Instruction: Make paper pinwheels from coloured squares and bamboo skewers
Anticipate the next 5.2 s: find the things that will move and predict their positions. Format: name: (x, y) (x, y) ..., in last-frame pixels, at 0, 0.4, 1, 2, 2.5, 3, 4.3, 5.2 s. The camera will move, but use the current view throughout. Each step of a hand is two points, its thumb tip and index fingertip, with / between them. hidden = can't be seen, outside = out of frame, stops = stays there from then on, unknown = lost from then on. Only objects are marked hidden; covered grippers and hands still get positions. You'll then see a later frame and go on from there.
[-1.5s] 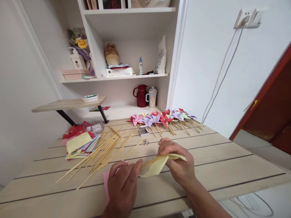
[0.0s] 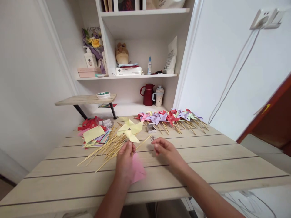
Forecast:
yellow paper pinwheel on a skewer: (130, 130) (136, 131) (139, 131) (173, 108) (163, 110) (171, 110) (196, 112) (196, 115)
left hand: (133, 141)/(134, 145) (141, 142)/(141, 143) (145, 142)/(146, 143) (140, 148)/(143, 144) stops
right hand: (154, 144)/(154, 145) (147, 150)/(145, 149) (144, 155)/(147, 156) (175, 125)/(174, 128) (166, 127)/(165, 128) (173, 127)/(173, 128) (203, 127)/(202, 130) (209, 125)/(207, 126)

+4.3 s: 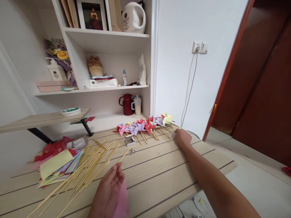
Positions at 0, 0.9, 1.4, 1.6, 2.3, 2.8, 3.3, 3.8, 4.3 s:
pink paper square: (122, 199) (122, 199) (122, 199) (122, 199) (112, 197) (128, 200) (113, 192) (113, 192) (119, 190)
left hand: (117, 170)/(119, 164) (116, 170)/(119, 165) (109, 166)/(113, 162) (94, 165)/(97, 160) outside/(120, 200) outside/(139, 197) (114, 172)/(116, 168) (104, 174)/(106, 173) (107, 180)/(103, 180)

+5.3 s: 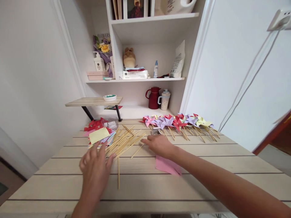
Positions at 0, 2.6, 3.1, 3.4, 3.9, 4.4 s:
bunch of bamboo skewers: (121, 145) (118, 146) (121, 147) (121, 148) (120, 148) (121, 151)
right hand: (150, 145)/(144, 143) (122, 140)/(117, 140) (121, 133)/(115, 131) (121, 134)/(115, 132) (127, 138)/(122, 141) (135, 159)/(121, 143)

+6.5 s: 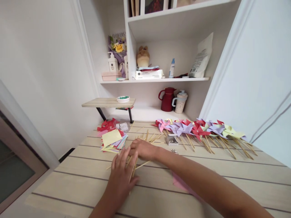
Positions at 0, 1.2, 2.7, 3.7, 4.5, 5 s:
bunch of bamboo skewers: (135, 155) (141, 153) stops
left hand: (132, 174)/(137, 153) (133, 179)/(137, 162) stops
right hand: (132, 156)/(130, 157) (133, 128)/(133, 125) (150, 137)/(145, 137) (159, 145)/(147, 140) (168, 137)/(155, 133) (162, 144)/(147, 138)

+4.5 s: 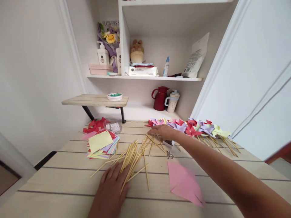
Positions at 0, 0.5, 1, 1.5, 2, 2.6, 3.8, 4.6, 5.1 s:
bunch of bamboo skewers: (133, 157) (133, 157) (132, 158) (130, 161) (132, 160) (128, 162) (123, 176) (125, 174) (127, 170)
left hand: (125, 182)/(130, 168) (125, 182)/(130, 167) (124, 181)/(129, 167) (123, 182)/(125, 160) (126, 185)/(130, 162) (130, 187)/(128, 161) (108, 198)/(109, 172) (123, 203)/(119, 169) (126, 205)/(122, 174)
right hand: (162, 138)/(149, 134) (156, 146)/(140, 140) (151, 145)/(149, 147) (137, 156)/(135, 154) (141, 131)/(139, 130) (142, 131)/(139, 134) (159, 186)/(142, 180) (142, 176)/(129, 162) (140, 141)/(137, 136)

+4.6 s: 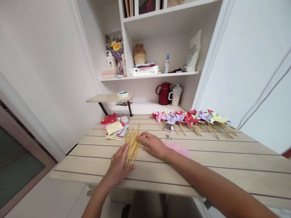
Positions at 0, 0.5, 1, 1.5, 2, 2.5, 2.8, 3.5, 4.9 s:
pink paper square: (178, 150) (178, 150) (178, 150) (178, 150) (178, 150) (178, 150) (178, 150) (179, 149) (176, 131)
bunch of bamboo skewers: (133, 145) (135, 144) (133, 144) (135, 143) (135, 141) (131, 139) (128, 139) (131, 138) (131, 138)
left hand: (132, 163)/(129, 144) (135, 165)/(132, 148) (137, 165)/(134, 149) (136, 157)/(134, 145) (135, 155)/(132, 141) (146, 149)/(148, 142) (144, 144)/(146, 139) (157, 127)/(161, 124) (167, 133)/(163, 133)
right hand: (145, 149)/(136, 139) (145, 128)/(142, 124) unknown

